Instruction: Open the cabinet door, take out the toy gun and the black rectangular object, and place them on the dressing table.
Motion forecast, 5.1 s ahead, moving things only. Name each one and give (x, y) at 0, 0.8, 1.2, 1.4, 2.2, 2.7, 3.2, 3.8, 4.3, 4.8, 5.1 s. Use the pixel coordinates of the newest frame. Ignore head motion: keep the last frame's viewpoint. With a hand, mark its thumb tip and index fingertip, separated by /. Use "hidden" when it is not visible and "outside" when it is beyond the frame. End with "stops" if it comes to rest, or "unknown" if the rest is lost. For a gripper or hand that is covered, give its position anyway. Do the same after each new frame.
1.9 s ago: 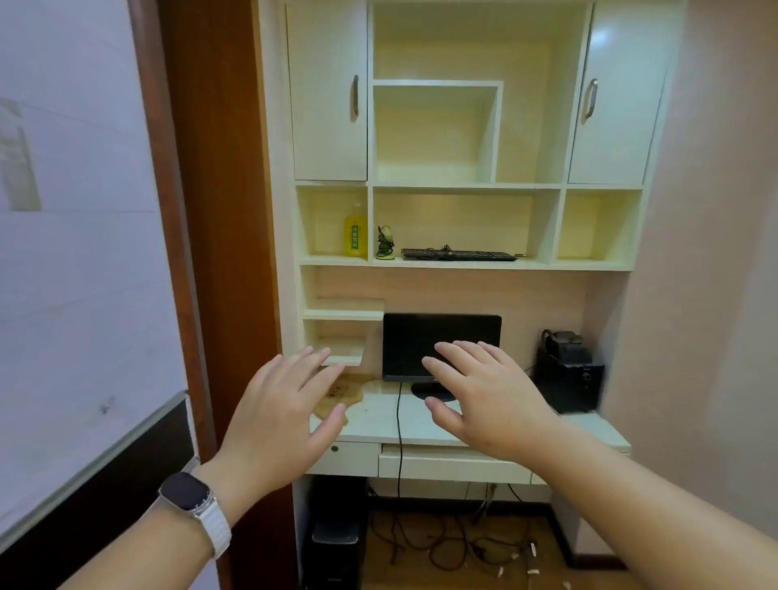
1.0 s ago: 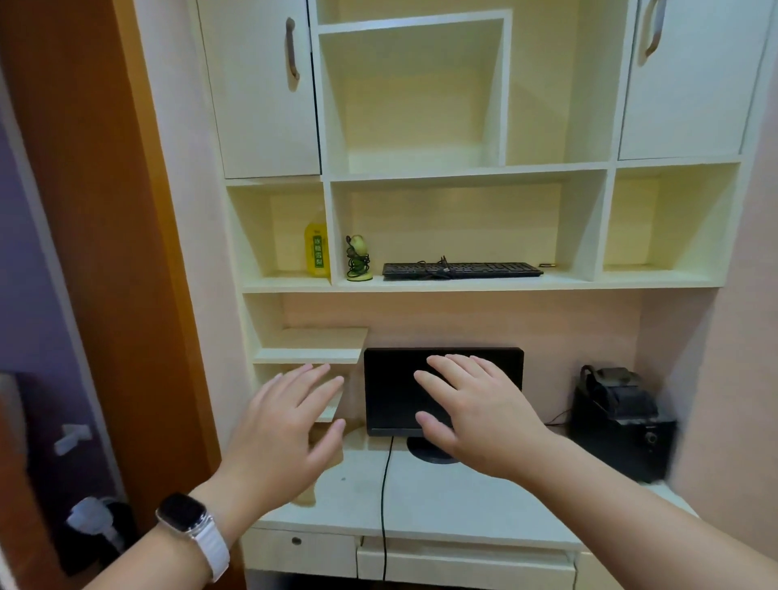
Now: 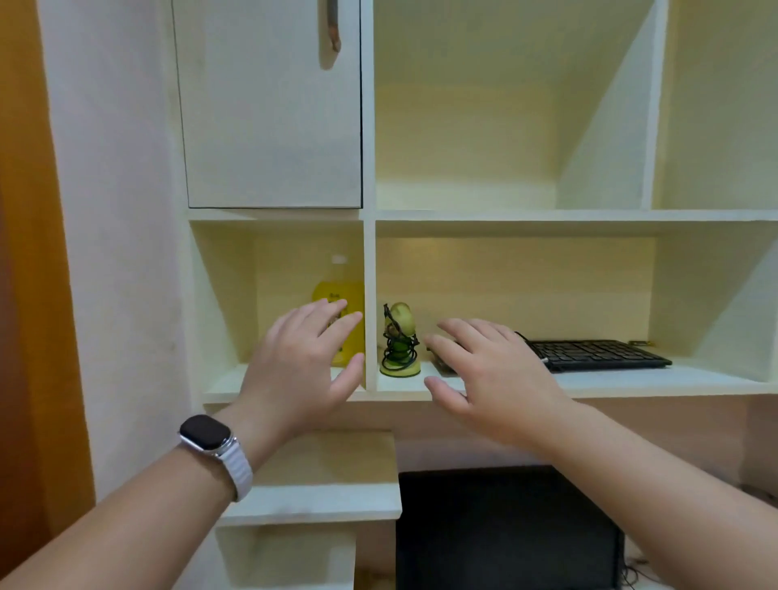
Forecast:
white cabinet door with metal handle: (270, 91) (248, 41) (253, 31) (255, 26) outside outside (81, 22) stops
white and purple toy gun: hidden hidden hidden hidden (274, 167) (274, 167) (274, 167) (278, 165) (280, 146) (281, 129) (296, 100)
black rectangular power bank: hidden hidden hidden hidden hidden (245, 192) (245, 192) hidden hidden (258, 160) (254, 152)
left hand: (355, 357)/(350, 323) (365, 199)/(358, 171) (364, 194)/(346, 175) (361, 189)/(344, 171) (304, 166)/(297, 167) (70, 134)/(58, 103) (193, 168)/(188, 148) (276, 180)/(265, 170) unknown
right hand: (434, 378)/(437, 346) (391, 235)/(390, 210) (386, 231)/(387, 209) (393, 232)/(394, 215) (374, 230)/(372, 204) (350, 228)/(354, 213) (321, 218)/(327, 204) (295, 180)/(298, 178) unknown

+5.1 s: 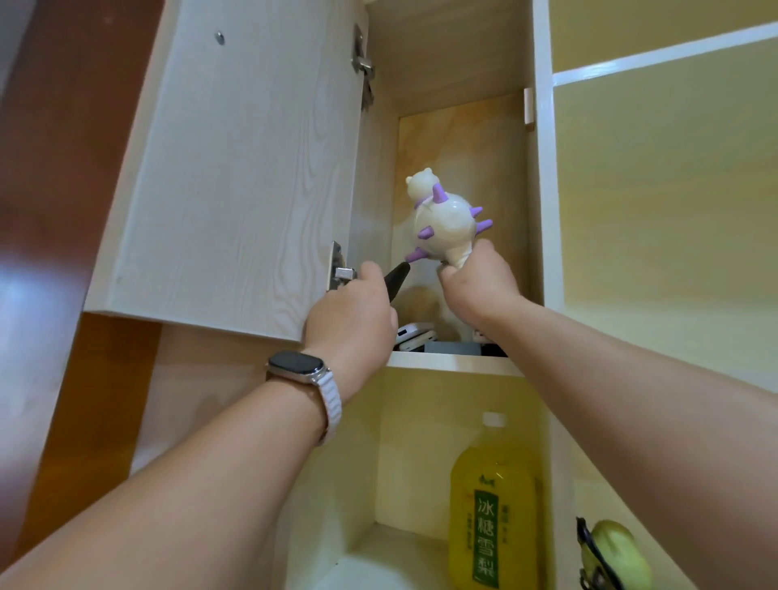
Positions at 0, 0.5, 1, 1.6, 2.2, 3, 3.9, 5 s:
white and purple toy gun: (445, 224) (497, 212) (731, 267) hidden hidden hidden hidden hidden
black rectangular power bank: (395, 281) (391, 264) (515, 319) outside hidden hidden hidden hidden
left hand: (383, 290)/(372, 286) (398, 309)/(368, 296) (533, 373)/(519, 348) outside unknown
right hand: (450, 265)/(460, 250) (479, 270)/(473, 260) (682, 362)/(672, 353) unknown

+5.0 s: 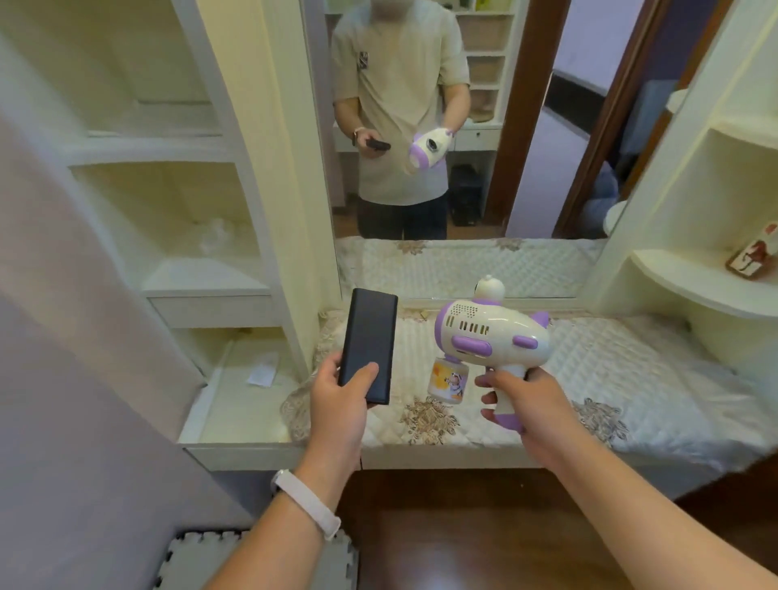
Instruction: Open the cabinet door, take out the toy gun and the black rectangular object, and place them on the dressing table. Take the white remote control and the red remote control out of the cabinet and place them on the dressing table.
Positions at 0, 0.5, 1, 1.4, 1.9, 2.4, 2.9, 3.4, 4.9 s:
white and purple toy gun: (491, 336) (437, 315) (413, 303) (401, 315) (403, 320) (409, 321) (409, 321) (409, 321) hidden
black rectangular power bank: (370, 346) (338, 337) (346, 327) (348, 340) (353, 343) (351, 341) (351, 341) (351, 341) hidden
left hand: (372, 361)/(361, 347) (338, 344)/(328, 336) (350, 332)/(344, 326) (355, 345)/(348, 340) (354, 351)/(348, 343) (359, 338)/(355, 325) (418, 321)/(420, 311) (586, 349)/(590, 328) unknown
right hand: (483, 377)/(486, 370) (432, 342)/(434, 337) (418, 322)/(418, 319) (406, 325)/(403, 330) (409, 328)/(409, 332) (428, 335)/(433, 335) (455, 324)/(464, 316) (613, 363)/(627, 355) unknown

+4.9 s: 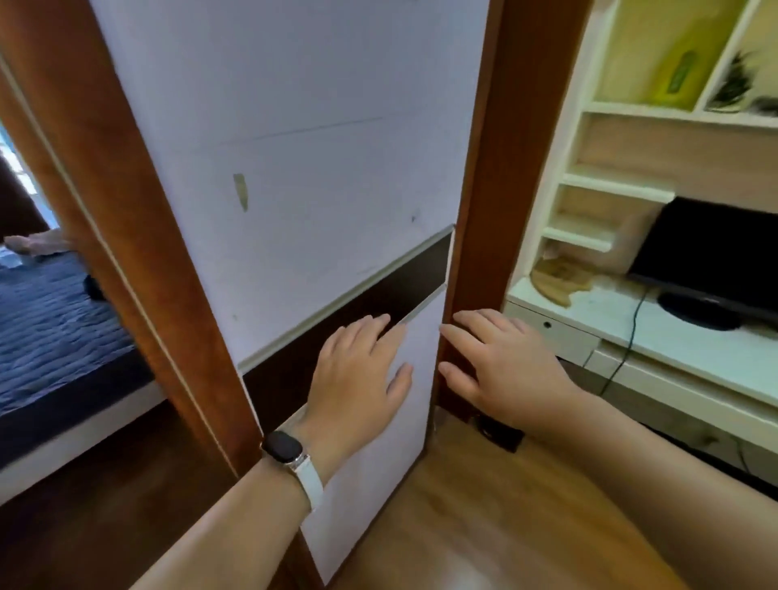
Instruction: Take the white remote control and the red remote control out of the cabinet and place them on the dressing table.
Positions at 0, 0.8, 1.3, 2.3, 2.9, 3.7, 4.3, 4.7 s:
left hand: (403, 365)/(394, 329) (563, 242)/(560, 216) (649, 192)/(646, 172) (656, 80)/(659, 63) outside outside outside outside
right hand: (440, 363)/(441, 331) (605, 239)/(606, 227) (705, 194)/(711, 181) (690, 79)/(705, 69) outside outside outside outside

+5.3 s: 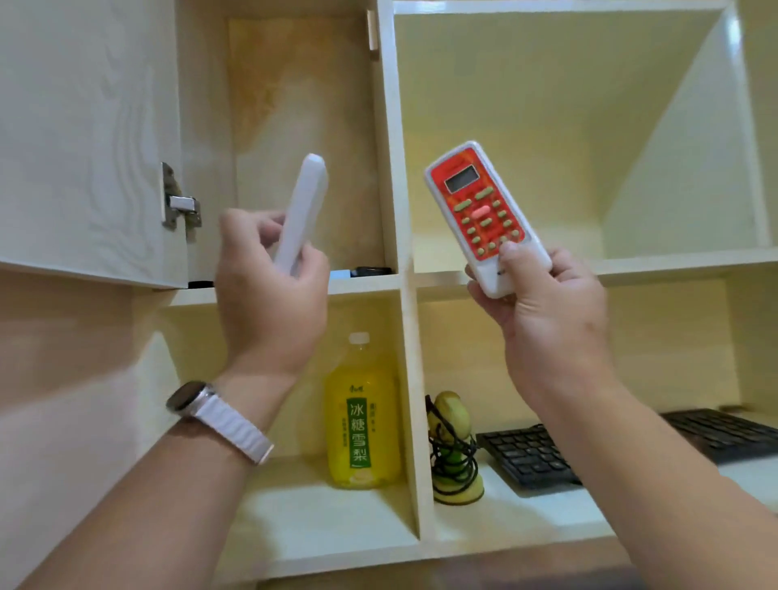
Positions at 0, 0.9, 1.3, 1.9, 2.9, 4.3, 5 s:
white rectangular remote-like device: (300, 214) outside hidden hidden hidden hidden hidden
red and white remote control: (484, 218) outside hidden hidden hidden hidden hidden
left hand: (298, 245)/(275, 230) outside unknown
right hand: (504, 246)/(501, 242) outside unknown

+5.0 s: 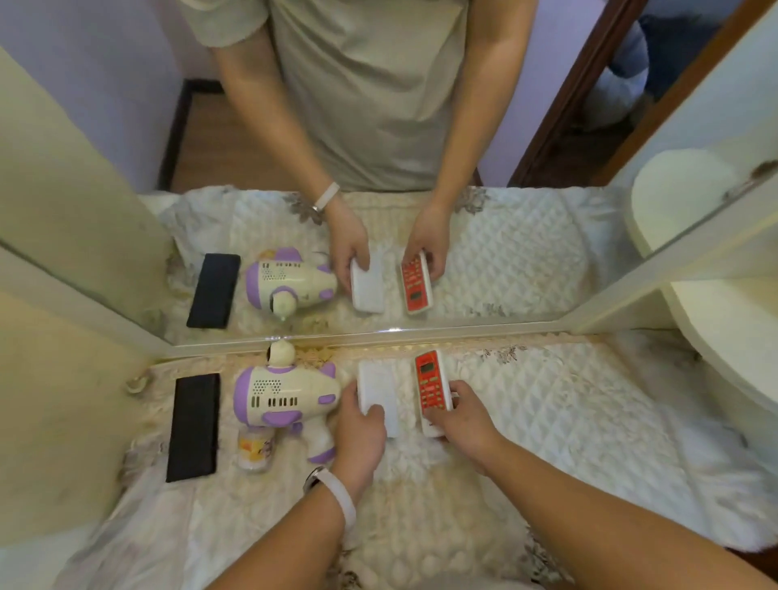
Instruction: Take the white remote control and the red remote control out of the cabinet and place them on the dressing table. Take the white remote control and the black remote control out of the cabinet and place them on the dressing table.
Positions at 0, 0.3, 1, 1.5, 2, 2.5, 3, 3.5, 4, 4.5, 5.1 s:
left hand: (373, 410)/(367, 380) (383, 410)/(363, 372) (406, 460)/(385, 421) (407, 548)/(370, 501) outside unknown
right hand: (424, 411)/(436, 390) (421, 408)/(428, 394) (461, 419)/(451, 395) (461, 459)/(433, 420) outside unknown

